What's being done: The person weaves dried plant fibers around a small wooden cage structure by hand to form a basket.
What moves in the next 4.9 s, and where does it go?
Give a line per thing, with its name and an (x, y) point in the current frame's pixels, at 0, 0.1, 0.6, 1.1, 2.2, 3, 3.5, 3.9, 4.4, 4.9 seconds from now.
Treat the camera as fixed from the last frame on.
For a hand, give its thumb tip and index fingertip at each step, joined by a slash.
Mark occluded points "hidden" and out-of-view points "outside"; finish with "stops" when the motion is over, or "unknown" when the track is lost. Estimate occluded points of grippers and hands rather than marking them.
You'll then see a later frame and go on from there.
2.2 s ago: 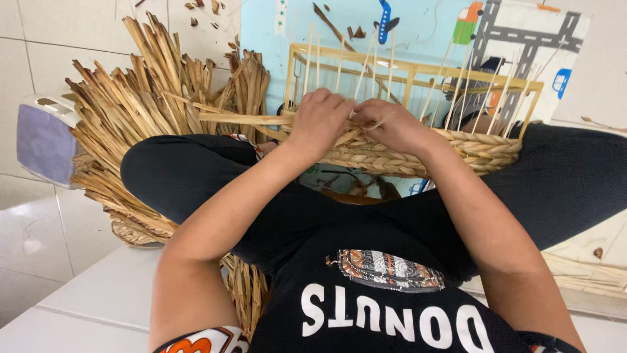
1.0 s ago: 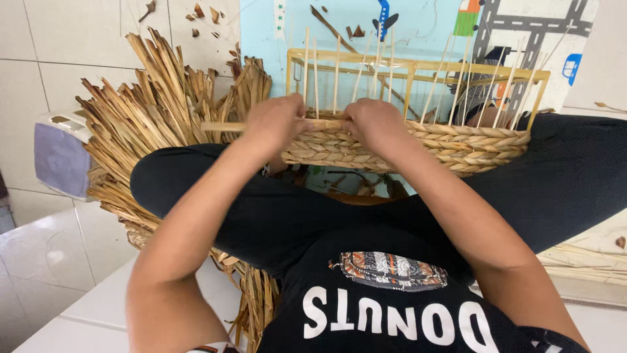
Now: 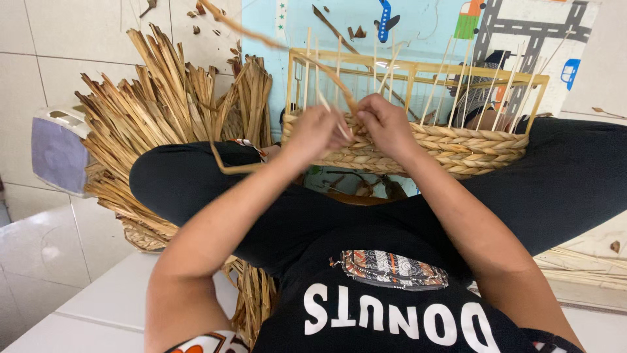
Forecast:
dried fiber strand: (299, 54) (287, 79) (323, 123) (257, 114) (272, 106) (261, 102) (297, 89) (309, 80) (278, 74) (310, 121)
dried fiber strand: (240, 169) (248, 172) (330, 148) (339, 123) hidden hidden hidden (304, 153) (317, 139) (314, 137)
left hand: (341, 113)/(346, 130) (357, 127)/(359, 139) (325, 115)/(326, 114) (326, 122)/(326, 116) (329, 117)/(328, 104) (314, 112)/(309, 111) (309, 120)/(307, 108) (311, 115)/(313, 113) (320, 105)/(328, 115) (318, 143)/(304, 124)
right hand: (359, 113)/(357, 112) (351, 118)/(349, 113) (352, 111)/(348, 109) (356, 96)/(366, 95) (338, 126)/(333, 122) (343, 110)/(347, 101) (328, 113)/(333, 115) (334, 113)/(339, 111) (326, 115)/(329, 118) (328, 105)/(328, 110)

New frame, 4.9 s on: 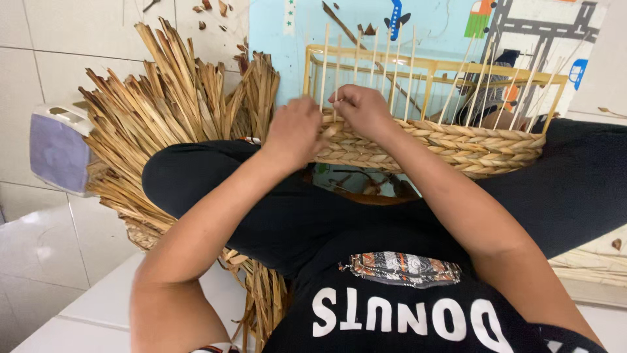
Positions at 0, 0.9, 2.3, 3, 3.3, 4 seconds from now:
woven basket with yellow frame: (427, 115) (424, 120) (431, 114) (426, 109) (422, 106) (415, 110)
dried fiber strand: (318, 120) (299, 65) (273, 93) (303, 49) (339, 40) (248, 103)
dried fiber strand: (320, 135) (315, 131) (275, 112) (303, 114) (291, 113) (272, 113)
left hand: (324, 142)/(310, 122) (318, 106)/(320, 95) (226, 91)/(224, 67) (306, 100)/(311, 92) (293, 89)/(288, 93) (90, 112)/(101, 115)
right hand: (335, 103)/(334, 108) (325, 116)/(331, 117) (310, 111)/(315, 112) (310, 111)/(312, 113) (310, 108)/(312, 91) (316, 97)/(316, 83)

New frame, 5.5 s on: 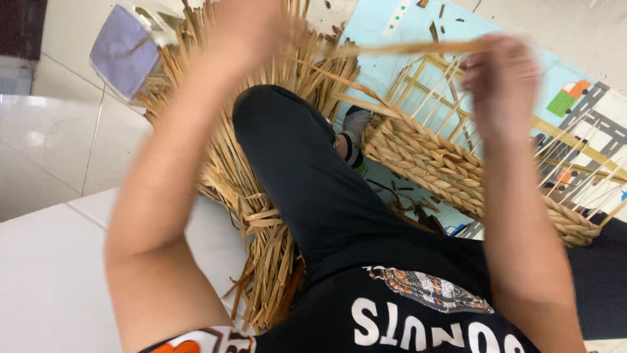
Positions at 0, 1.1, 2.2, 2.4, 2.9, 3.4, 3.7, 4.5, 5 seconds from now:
woven basket with yellow frame: (495, 157) (496, 150) (498, 148) (497, 147) (501, 149) (504, 149) (512, 129) (504, 154) (498, 138)
dried fiber strand: (345, 82) (312, 63) (296, 80) (296, 81) (295, 84) (377, 74) (511, 113) (534, 240) (531, 208)
long dried fiber strand: (392, 48) (291, 94) (266, 93) (264, 94) (265, 88) (321, 58) (472, 45) (462, 177) (492, 148)
right hand: (504, 43)/(490, 47) (399, 109)/(405, 104) (402, 112)/(400, 108) (393, 108)/(399, 108) (384, 100)/(392, 91) (438, 97)/(443, 101) (621, 169)/(622, 168) (584, 225)/(586, 224) (590, 199)/(598, 202)

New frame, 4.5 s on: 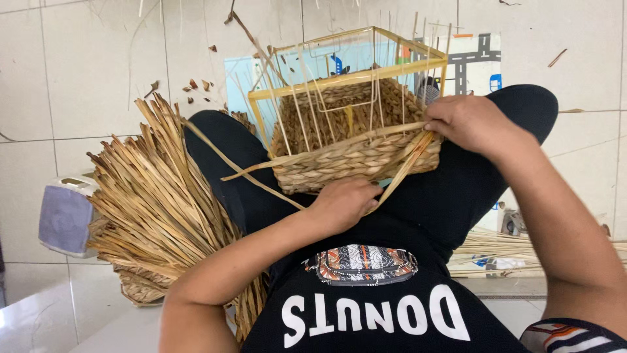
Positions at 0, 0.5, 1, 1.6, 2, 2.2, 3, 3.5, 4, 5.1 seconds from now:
woven basket with yellow frame: (351, 116) (328, 108) (324, 111) (316, 109) stops
dried fiber strand: (409, 162) (392, 141) (397, 145) (393, 131) (370, 113) (359, 120) (298, 80) (270, 135) (269, 144) (271, 144)
long dried fiber strand: (328, 149) (322, 117) (299, 124) (268, 178) (237, 182) (237, 178) (289, 122) (243, 173) (247, 177) (270, 82)
left hand: (375, 197)/(375, 182) (386, 113)/(388, 107) (386, 125)/(393, 126) (390, 144)/(371, 116) (352, 119)/(346, 116) (346, 127)/(339, 126) (362, 108)/(367, 116) (347, 128)/(343, 124) (335, 121)/(329, 120) (340, 110)/(343, 111)
right hand: (426, 129)/(430, 127) (405, 109)/(412, 108) (399, 109)/(403, 104) (391, 90)/(393, 92) (389, 92)/(392, 93) (372, 117)/(376, 104) (380, 120)/(382, 109) (368, 113)/(368, 109) (364, 106)/(367, 99) (361, 126)/(363, 118)

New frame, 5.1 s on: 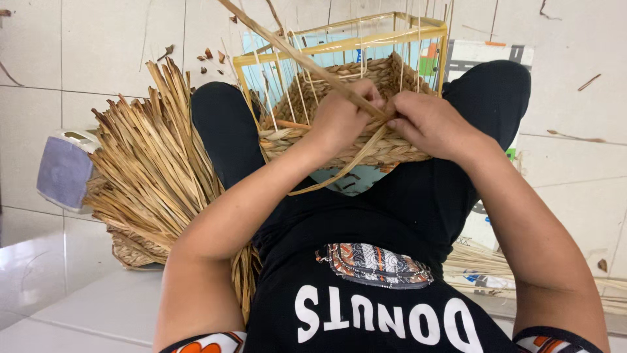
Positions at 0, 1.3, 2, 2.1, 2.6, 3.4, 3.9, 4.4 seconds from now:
dried fiber strand: (294, 126) (340, 127) hidden hidden hidden hidden hidden (297, 79)
long dried fiber strand: (304, 61) (256, 122) (289, 52) (269, 67) (245, 67) (241, 117) (226, 136) (238, 120)
left hand: (371, 101)/(373, 103) (314, 119)/(317, 109) (347, 134)/(349, 110) (350, 118)/(353, 104) (352, 129)/(352, 118) (348, 145)/(342, 127) (330, 120)/(325, 113) (285, 151)/(288, 141)
right hand: (389, 121)/(392, 113) (362, 121)/(369, 116) (373, 114)/(379, 110) (376, 118)/(381, 114) (362, 119)/(365, 115) (363, 103)/(364, 102) (348, 114)/(356, 109) (348, 110)/(358, 117)

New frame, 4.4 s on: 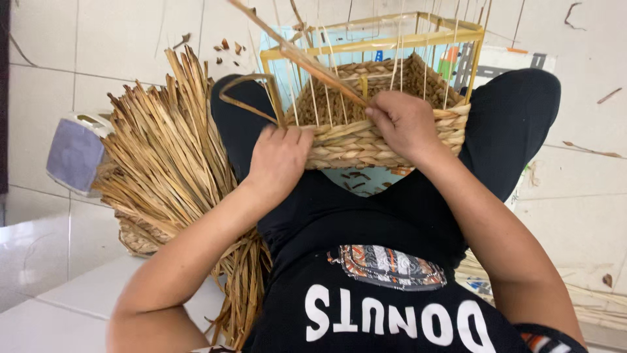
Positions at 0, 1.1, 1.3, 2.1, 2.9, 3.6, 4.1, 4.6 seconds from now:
dried fiber strand: (318, 71) (383, 29) (414, 42) (279, 143) (329, 127) (317, 151) (338, 133) (258, 141)
long dried fiber strand: (255, 108) (310, 181) (310, 185) (328, 181) (239, 136) (278, 109) (248, 131) (252, 131)
left hand: (299, 143)/(303, 133) (361, 93)/(364, 76) (351, 104)/(356, 86) (321, 133)/(335, 133) (306, 112)/(304, 107) (350, 132)/(360, 135) (321, 127)/(324, 117) (329, 120)/(330, 117)
right hand: (367, 107)/(377, 114) (376, 104)/(378, 105) (374, 115)/(374, 111) (320, 151)/(314, 137) (354, 119)/(358, 115) (353, 115)/(357, 104) (355, 101)/(355, 99) (352, 108)/(360, 102)

